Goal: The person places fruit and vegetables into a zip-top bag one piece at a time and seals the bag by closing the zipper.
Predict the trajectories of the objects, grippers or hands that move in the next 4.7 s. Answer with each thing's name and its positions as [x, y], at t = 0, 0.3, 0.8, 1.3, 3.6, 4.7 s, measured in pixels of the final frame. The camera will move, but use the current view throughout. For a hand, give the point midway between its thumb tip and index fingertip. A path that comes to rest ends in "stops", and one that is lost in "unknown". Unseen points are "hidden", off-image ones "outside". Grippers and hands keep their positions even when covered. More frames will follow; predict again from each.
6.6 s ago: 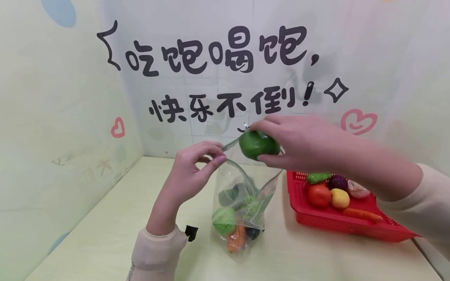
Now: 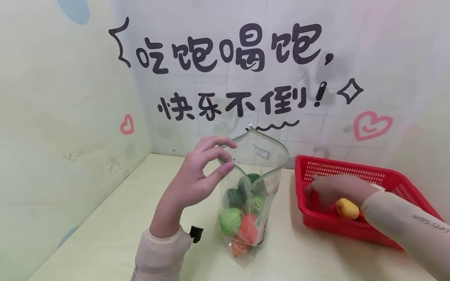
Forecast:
red tomato: hidden [309, 152] [277, 128] [245, 202] stops
long green pepper: hidden [329, 189] [329, 189] [329, 189] hidden [295, 124]
right hand: [307, 203] [293, 164] [260, 129] [251, 151] [311, 204] [302, 93]

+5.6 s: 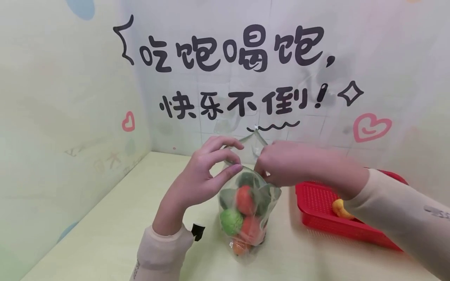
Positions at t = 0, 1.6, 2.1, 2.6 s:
clear zip-top bag: [247, 197] [258, 190] stops
long green pepper: [263, 199] [276, 207] stops
purple onion: [364, 196] [364, 196] [353, 188] [348, 184]

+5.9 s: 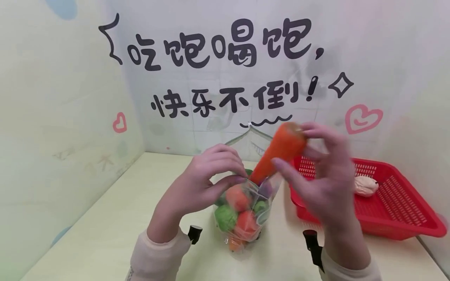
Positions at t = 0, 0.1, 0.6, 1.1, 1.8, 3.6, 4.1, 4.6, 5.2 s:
clear zip-top bag: [245, 192] [243, 193] [243, 195] [241, 195] [241, 200] [251, 190] [251, 192] [250, 192] [246, 195]
orange carrot: [278, 153] [261, 160] [229, 228] stops
white garlic bulb: [365, 186] [365, 186] [365, 186] [365, 186] [365, 186] hidden hidden hidden [285, 130]
left hand: [240, 181] [238, 181] [235, 182] [233, 171] [233, 175] [225, 158] stops
right hand: [284, 148] [256, 159] [240, 188] [244, 211] [231, 219] unknown

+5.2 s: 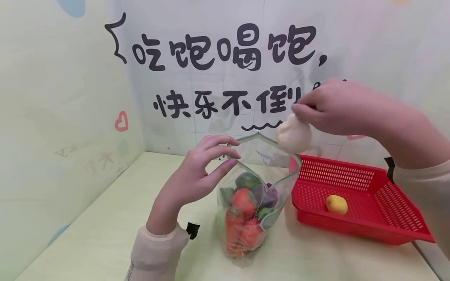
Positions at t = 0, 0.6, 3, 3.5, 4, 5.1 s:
white garlic bulb: [294, 134] [268, 162] [259, 195] stops
bunch of small green chilies: hidden hidden hidden [337, 158] [278, 122] [230, 200]
right hand: [298, 117] [274, 146] unknown

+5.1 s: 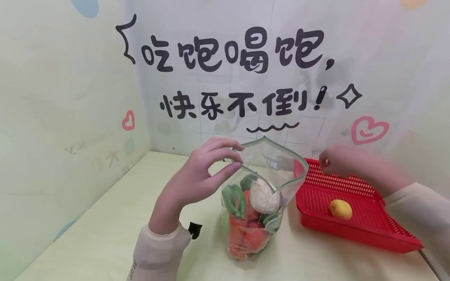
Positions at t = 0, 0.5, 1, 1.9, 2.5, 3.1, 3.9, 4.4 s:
clear zip-top bag: [257, 198] [258, 198] [259, 198] [262, 198] [261, 199] [259, 199] [261, 214] [267, 207]
orange carrot: [238, 235] [238, 235] [238, 235] [238, 235] [238, 235] [238, 235] [284, 243] [291, 237]
white garlic bulb: [265, 197] [265, 197] [265, 197] [265, 197] [265, 197] [265, 197] [282, 199] [285, 195]
bunch of small green chilies: [234, 201] [234, 201] [234, 201] [234, 201] [234, 201] [234, 201] [267, 223] [269, 223]
yellow lemon: [341, 209] [340, 209] [339, 208] [333, 169] [258, 158] [253, 179] [246, 197] [255, 197]
left hand: [233, 167] [233, 167] [234, 167] [239, 167] [240, 167] [230, 165] [217, 158] [244, 174]

